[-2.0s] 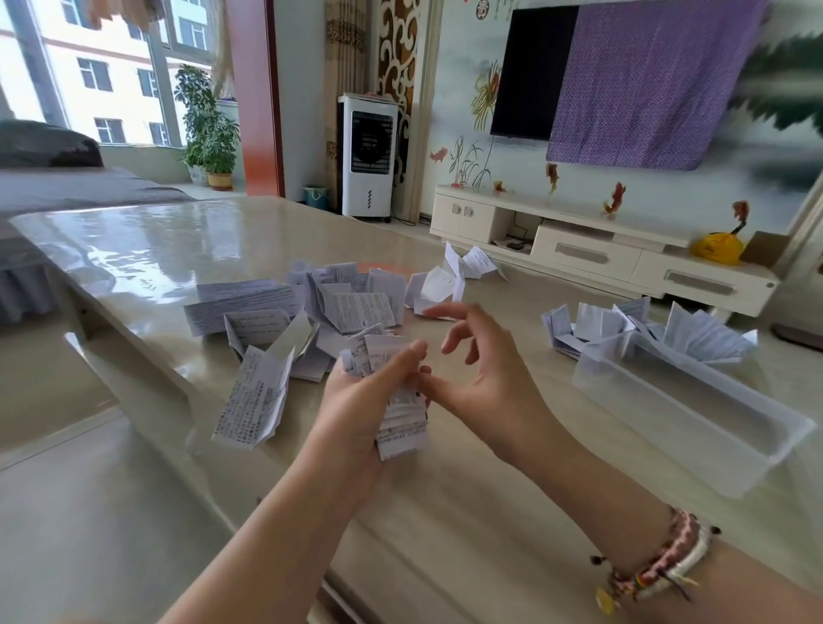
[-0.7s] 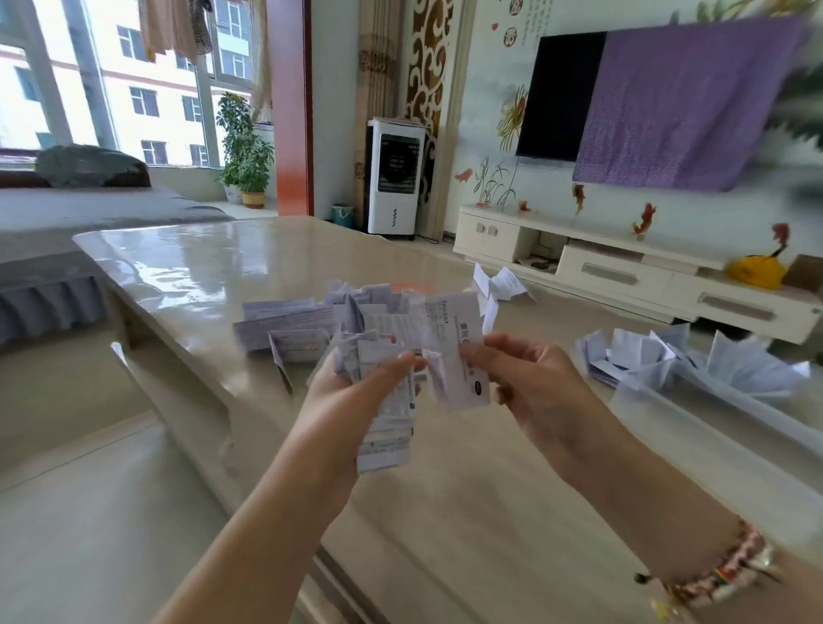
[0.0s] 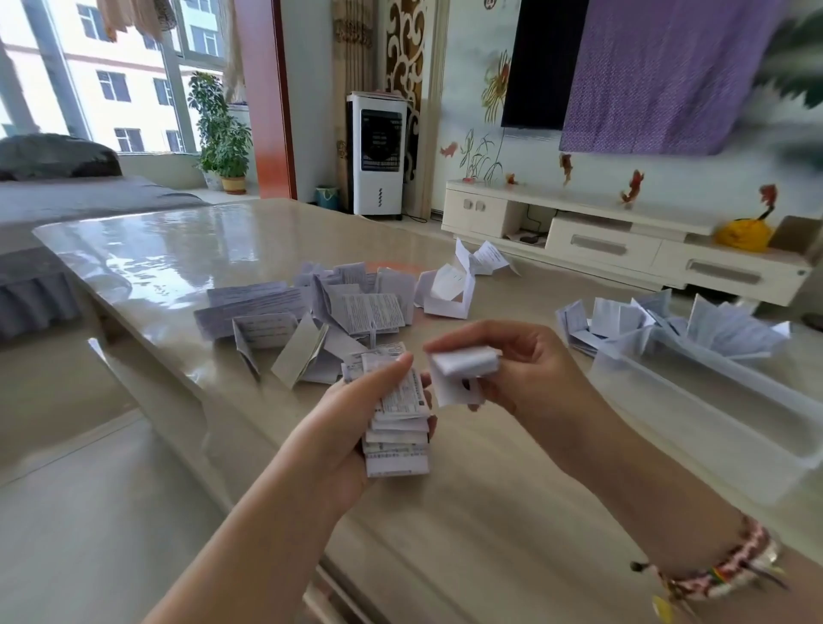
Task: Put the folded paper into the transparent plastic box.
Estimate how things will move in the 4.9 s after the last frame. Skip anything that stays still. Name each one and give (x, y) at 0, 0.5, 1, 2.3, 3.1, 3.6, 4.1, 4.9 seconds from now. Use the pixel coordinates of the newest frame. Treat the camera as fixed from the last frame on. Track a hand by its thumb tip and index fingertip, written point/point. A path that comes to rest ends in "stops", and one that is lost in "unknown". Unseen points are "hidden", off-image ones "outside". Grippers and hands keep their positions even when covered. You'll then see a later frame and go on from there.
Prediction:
stack of folded paper slips: (393, 414) (407, 417) (379, 407) (362, 420) (336, 413) (329, 407) (331, 397) (370, 403)
printed leaflet with dark logo: (463, 373) (424, 375) (377, 374) hidden hidden hidden hidden hidden
folded printed paper slip: (366, 313) (366, 313) (366, 313) (388, 392) (347, 395) hidden hidden hidden
small folded white paper: (342, 342) (342, 342) hidden hidden (379, 323) (346, 381) (351, 364) hidden
folded printed paper slip: (395, 292) (395, 292) (395, 292) (395, 292) (395, 292) (395, 292) (396, 296) (396, 383)
left hand: (419, 360)/(435, 375) (437, 372)/(448, 369) (401, 364)/(412, 355) (364, 326)/(419, 344) (352, 359)/(365, 361) (356, 358)/(364, 355) (337, 357)/(347, 346) (377, 338)/(402, 352)
right hand: (458, 364)/(432, 357) (455, 359)/(422, 339) (419, 349)/(406, 355) (388, 368)/(386, 371) (386, 326)/(391, 331) (347, 366)/(363, 376) (400, 293)/(409, 268) (404, 354)/(412, 351)

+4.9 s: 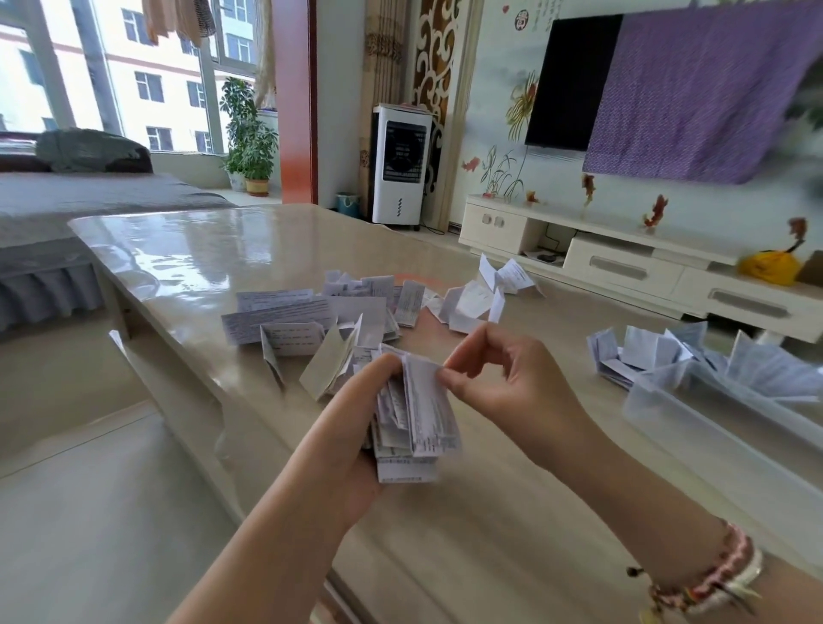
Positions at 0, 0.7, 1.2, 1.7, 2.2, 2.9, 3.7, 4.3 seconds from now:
stack of folded paper slips: (403, 425) (412, 400) (425, 413) (408, 405) (408, 387) (425, 368) (425, 358) (420, 365)
folded white paper: (477, 306) (476, 307) (472, 345) hidden hidden hidden hidden hidden
folded printed paper slip: (409, 304) (409, 304) (409, 304) (409, 304) (409, 304) (409, 304) (409, 304) (436, 273)
left hand: (413, 357)/(437, 373) (432, 339)/(440, 356) (442, 347)/(461, 367) (421, 340)/(445, 362) (429, 340)/(428, 335) (440, 317)/(433, 317) (438, 324)/(437, 323) (430, 327)/(436, 333)
right hand: (438, 375)/(447, 373) (489, 306)/(484, 311) (488, 342)/(491, 310) (442, 385)/(421, 378) (476, 312)/(452, 304) (478, 299)/(478, 300) (446, 305)/(430, 297) (458, 269)/(461, 262)

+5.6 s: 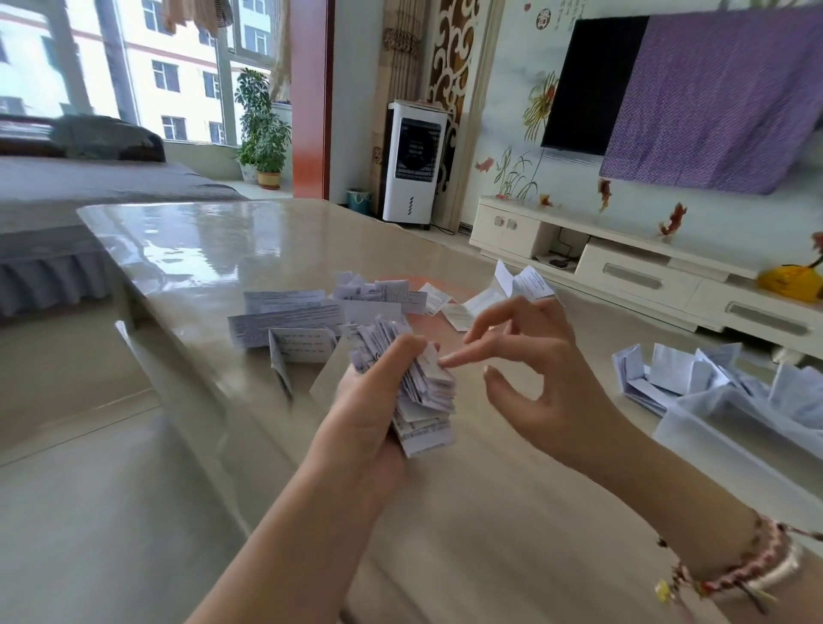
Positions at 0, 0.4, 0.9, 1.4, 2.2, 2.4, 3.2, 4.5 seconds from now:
stack of folded paper slips: (415, 390) (303, 398) (334, 416) (361, 424) (322, 410) (310, 407) (389, 435) (295, 417)
small folded white paper: hidden (393, 373) (459, 379) (386, 376) (340, 381) hidden hidden hidden
folded white paper: (367, 364) (367, 364) (367, 364) (367, 364) (367, 364) (380, 379) (440, 387) (301, 381)
left hand: (429, 338)/(434, 336) (311, 349)/(329, 342) (329, 380)/(354, 373) (358, 372)/(382, 382) (334, 354)/(360, 352) (323, 351)/(343, 347) (418, 386)/(419, 383) (315, 365)/(333, 371)
right hand: (480, 362)/(444, 359) (359, 391)/(393, 352) (474, 355)/(446, 359) (389, 379)/(365, 356) (402, 397)/(374, 358) (407, 387)/(387, 386) (452, 409)/(424, 388) (379, 392)/(355, 355)

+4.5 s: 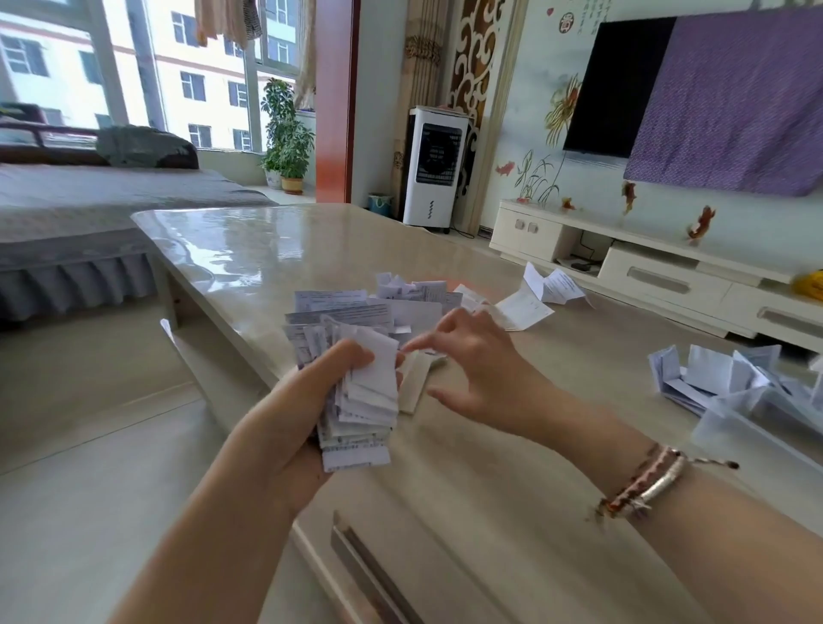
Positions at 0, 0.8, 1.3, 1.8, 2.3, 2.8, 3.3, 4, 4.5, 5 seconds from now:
stack of folded paper slips: (358, 401) (370, 399) (383, 406) (271, 381) (285, 376) (267, 367) (302, 362) (388, 373) (387, 376) (386, 396)
folded cream paper: (415, 380) (436, 334) (421, 380) (285, 345) hidden hidden hidden hidden hidden hidden
V-folded printed paper: (350, 342) (350, 342) (350, 342) (350, 342) (314, 346) hidden hidden hidden hidden hidden
long folded printed leaflet: (342, 318) (342, 318) (342, 318) (342, 318) (342, 318) (342, 318) (367, 321) (444, 356) (473, 321) (431, 340)
left hand: (376, 355)/(390, 361) (384, 356)/(391, 351) (429, 381)/(429, 366) (290, 346)/(294, 333) (310, 349)/(294, 343) (284, 318)/(286, 325) (321, 314)/(333, 322) (397, 323)/(432, 326) (408, 332)/(430, 338) (422, 355)/(438, 347)
right hand: (426, 383)/(404, 348) (445, 350)/(444, 339) (416, 394)/(419, 403) (349, 321)/(367, 302) (310, 342)/(317, 351) (332, 320)/(315, 292) (372, 292)/(374, 286) (465, 402)/(420, 324) (463, 316)/(435, 326) (421, 351)/(413, 311)

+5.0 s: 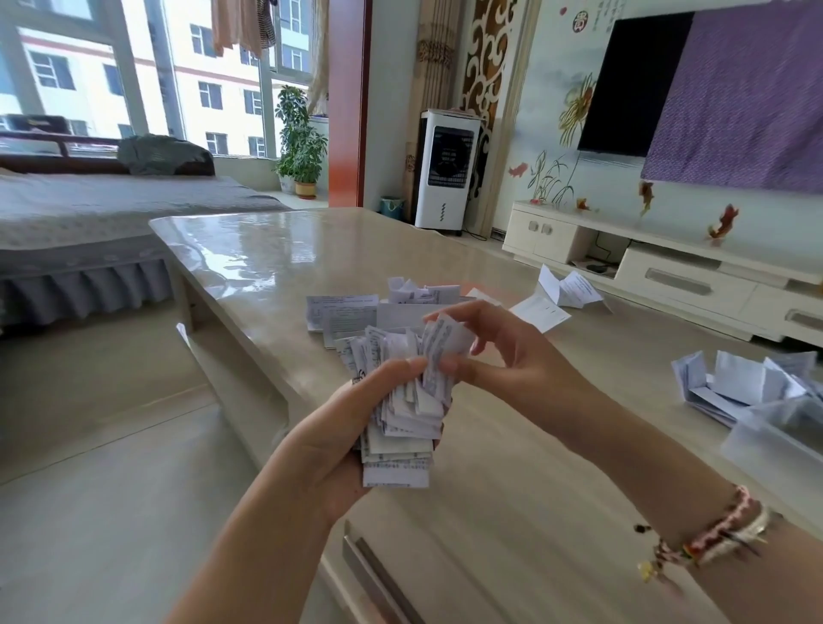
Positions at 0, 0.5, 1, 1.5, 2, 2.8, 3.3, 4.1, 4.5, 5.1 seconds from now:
stack of folded paper slips: (399, 407) (325, 399) (298, 393) (333, 379) (353, 398) (321, 375) (318, 377) (338, 378) (356, 382) (394, 394)
creased white paper slip: hidden (374, 343) (374, 332) (378, 368) (410, 360) hidden hidden hidden hidden hidden
wide blank folded paper: (405, 316) (405, 316) (405, 316) (405, 316) (405, 316) (415, 324) (397, 340) (387, 336) (438, 366) (442, 365)
left hand: (436, 364)/(453, 355) (350, 362)/(374, 356) (318, 356)/(324, 359) (360, 327)/(368, 324) (398, 366)/(413, 363) (349, 330)/(362, 336) (346, 330)/(354, 337) (358, 327)/(380, 332) (382, 338)/(401, 352) (430, 351)/(450, 351)
right hand: (435, 359)/(426, 318) (383, 320)/(382, 296) (409, 313)/(413, 317) (387, 357)/(365, 356) (399, 350)/(409, 342) (440, 325)/(451, 304) (422, 353)/(421, 331) (425, 333)/(406, 317) (450, 343)/(443, 337) (475, 359)/(432, 356)

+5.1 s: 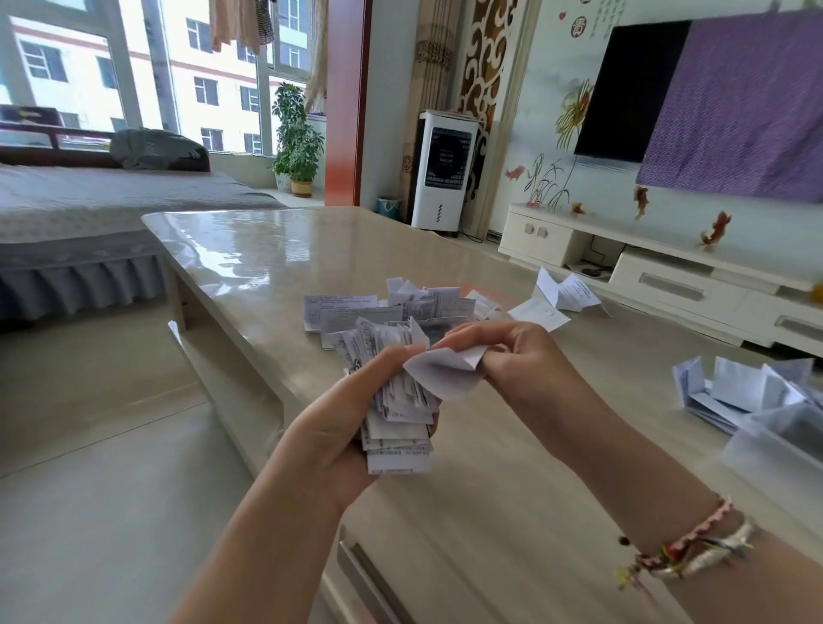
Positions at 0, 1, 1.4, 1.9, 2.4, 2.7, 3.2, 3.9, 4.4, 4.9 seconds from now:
stack of folded paper slips: (396, 399) (414, 413) (385, 389) (340, 390) (328, 373) (340, 364) (393, 372) (420, 396) (373, 385) (358, 369)
wide blank folded paper: (446, 369) (454, 368) (420, 375) hidden hidden hidden hidden hidden hidden hidden
folded leaflet with QR code: (407, 328) (407, 328) (407, 328) (407, 328) (421, 320) (482, 267) (440, 342) (468, 370) (391, 359) (370, 341)
narrow printed paper slip: hidden hidden hidden hidden hidden hidden (449, 304) (449, 304) (449, 304) (472, 307)
left hand: (434, 355)/(452, 355) (450, 374)/(455, 357) (424, 359)/(427, 352) (360, 333)/(384, 344) (349, 320)/(360, 333) (360, 319)/(373, 330) (436, 340)/(416, 322) (479, 381)/(485, 351) (396, 364)/(411, 350) (382, 344)/(395, 344)
right hand: (478, 363)/(435, 360) (465, 321)/(452, 279) (433, 361)/(405, 348) (399, 381)/(353, 346) (447, 296)/(440, 297) (506, 258)/(502, 253) (442, 353)/(431, 343) (466, 359)/(466, 344) (458, 301)/(461, 265) (505, 282)/(495, 288)

